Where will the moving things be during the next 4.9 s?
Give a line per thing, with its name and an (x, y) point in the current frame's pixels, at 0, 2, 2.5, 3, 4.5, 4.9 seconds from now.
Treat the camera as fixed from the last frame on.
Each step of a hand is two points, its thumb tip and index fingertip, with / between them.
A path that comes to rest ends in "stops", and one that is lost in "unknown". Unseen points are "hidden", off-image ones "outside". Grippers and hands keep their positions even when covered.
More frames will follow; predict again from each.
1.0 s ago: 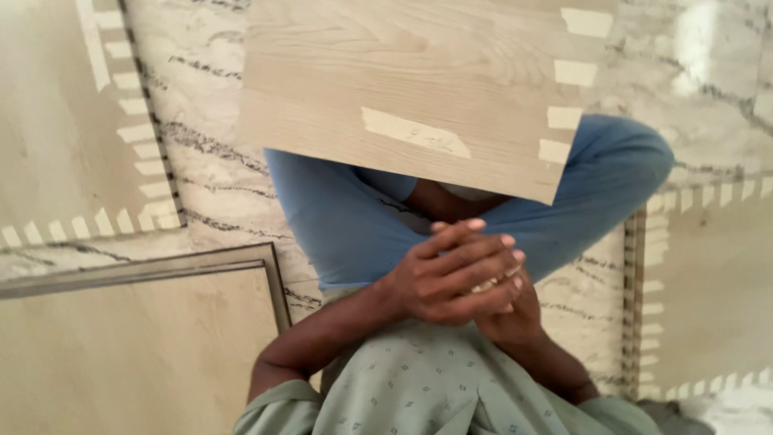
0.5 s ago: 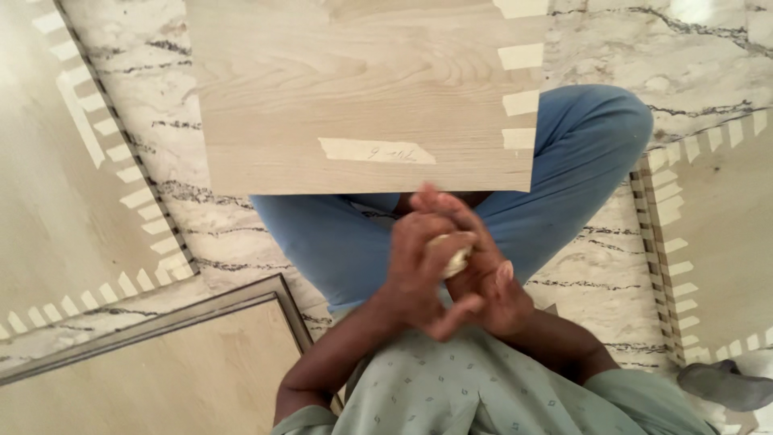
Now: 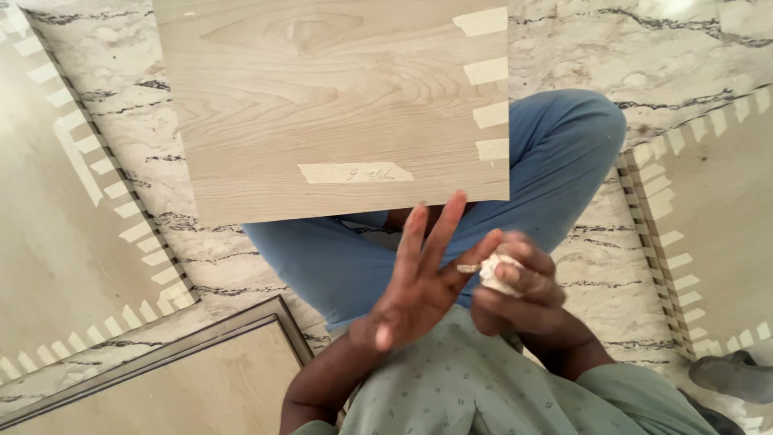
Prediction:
light wood panel with taped edge: (341, 91) (341, 91) (335, 104) (286, 100) (249, 124) (242, 135)
crumpled masking tape ball: (499, 273) hidden (568, 86) (568, 86) hidden hidden
left hand: (382, 341)/(419, 216) (440, 241)/(436, 207) (418, 188)/(430, 215) (315, 219)/(316, 215) (267, 225)/(252, 188) (278, 223)/(255, 185)

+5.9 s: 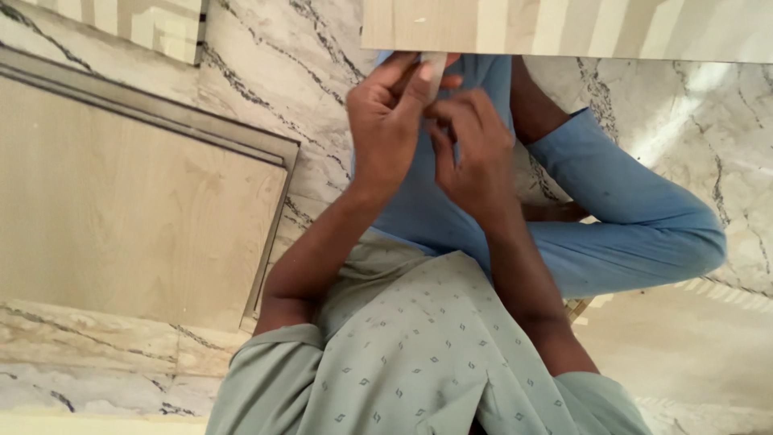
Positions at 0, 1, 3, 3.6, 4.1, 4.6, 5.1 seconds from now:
light wood panel with taped edge: (568, 22) (622, 22) (698, 23) (684, 8) (683, 13) (673, 14) (693, 11)
bunch of peeled masking tape strips: (432, 73) (450, 99) hidden (423, 39) (476, 3) outside (448, 29)
left hand: (424, 75)/(434, 50) (434, 112)/(447, 64) outside (406, 45)/outside (456, 18)/outside outside (414, 37)/outside
right hand: (432, 129)/(435, 119) outside unknown

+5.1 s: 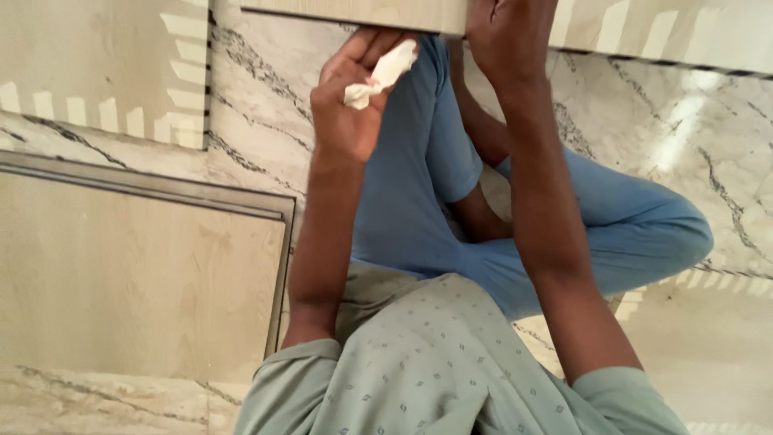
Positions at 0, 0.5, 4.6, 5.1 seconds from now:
light wood panel with taped edge: (592, 19) (615, 25) outside outside
bunch of peeled masking tape strips: (386, 70) (410, 74) (471, 51) (473, 44)
left hand: (357, 81)/(384, 20) (391, 83)/(428, 28) (472, 60)/(515, 52) (468, 36)/(477, 30)
right hand: outside/(503, 5) (472, 12)/(478, 23) (551, 16)/(552, 25) (556, 79)/(582, 56)

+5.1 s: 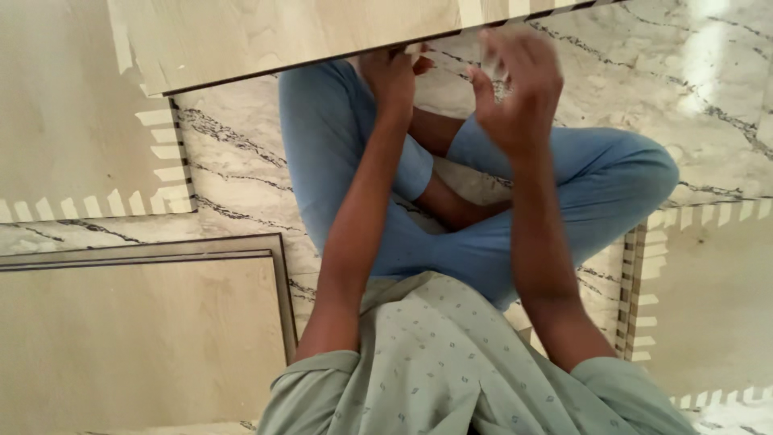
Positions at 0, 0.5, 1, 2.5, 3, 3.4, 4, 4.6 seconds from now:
light wood panel with taped edge: (350, 22) (338, 24) outside outside stops
bunch of peeled masking tape strips: (414, 51) (430, 60) (449, 61) (457, 66) (466, 63) (465, 44) (483, 35) (460, 55)
left hand: (406, 46)/(414, 37) (430, 58)/(441, 65) (444, 66)/(482, 56) (458, 71)/(470, 71) (466, 68)/(477, 67) (468, 49)/(513, 29) (473, 20)/(482, 22) (460, 47)/(471, 45)
right hand: (469, 63)/(485, 36) (456, 34)/(467, 4) outside/(503, 6) (497, 27)/outside (505, 15)/outside unknown

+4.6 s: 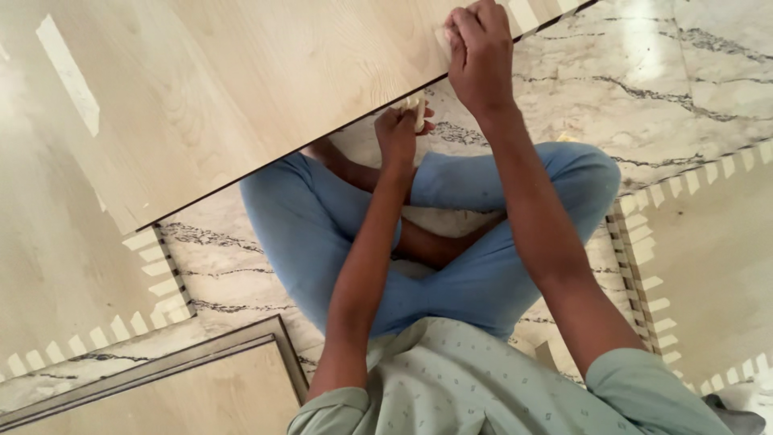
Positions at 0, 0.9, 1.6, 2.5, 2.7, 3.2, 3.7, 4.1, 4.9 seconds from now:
light wood panel with taped edge: (266, 66) (266, 66) (266, 66) (266, 66) (266, 66) (266, 66) outside (373, 20) (367, 34)
bunch of peeled masking tape strips: (415, 111) (429, 78) (450, 81) (442, 89) (430, 84) (373, 126) (313, 125) (305, 100) (430, 89)
left hand: (413, 105)/(424, 101) (425, 68)/(452, 55) (455, 80)/(471, 58) (439, 95)/(449, 88) (419, 83)/(429, 80) (367, 125)/(382, 119) (301, 151)/(325, 99) (300, 113)/(313, 82) (430, 102)/(440, 93)
right hand: (452, 26)/(455, 24) outside (468, 7)/outside (442, 145)/(448, 124) (458, 145)/(455, 132) (546, 10)/(564, 36) (550, 38)/(542, 41) (564, 79)/(551, 77) (481, 52)/(483, 51)

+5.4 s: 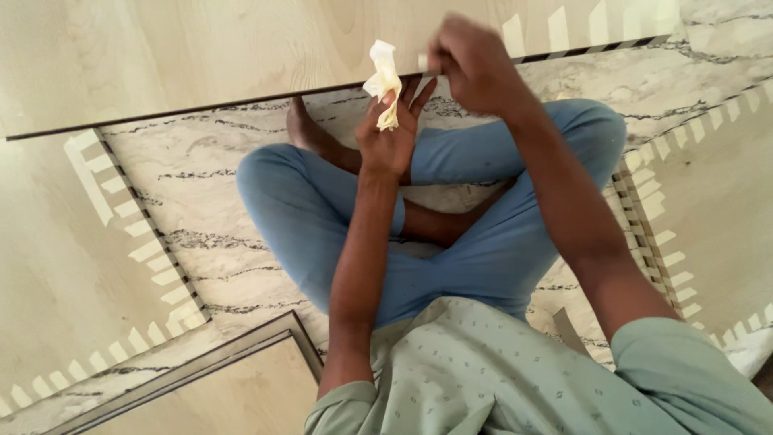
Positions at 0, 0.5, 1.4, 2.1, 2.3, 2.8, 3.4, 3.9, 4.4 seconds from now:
light wood panel with taped edge: (308, 39) (312, 12) stops
bunch of peeled masking tape strips: (384, 83) (412, 83) (413, 101) (413, 97) (408, 87) (410, 88) (435, 97) stops
left hand: (391, 94)/(403, 74) (400, 86)/(414, 85) (413, 98)/(440, 77) (421, 97)/(429, 87) (401, 84)/(406, 85) (411, 84)/(418, 80) (437, 100)/(468, 95) (431, 109)/(459, 101) (432, 111)/(461, 100)
right hand: (438, 61)/(440, 62) (434, 130)/(450, 79) (443, 38)/(455, 29) (438, 163)/(435, 145) (462, 114)/(470, 99) (457, 64)/(477, 23) (473, 22)/(485, 21) (469, 58)/(484, 14) (480, 25)/(489, 18)

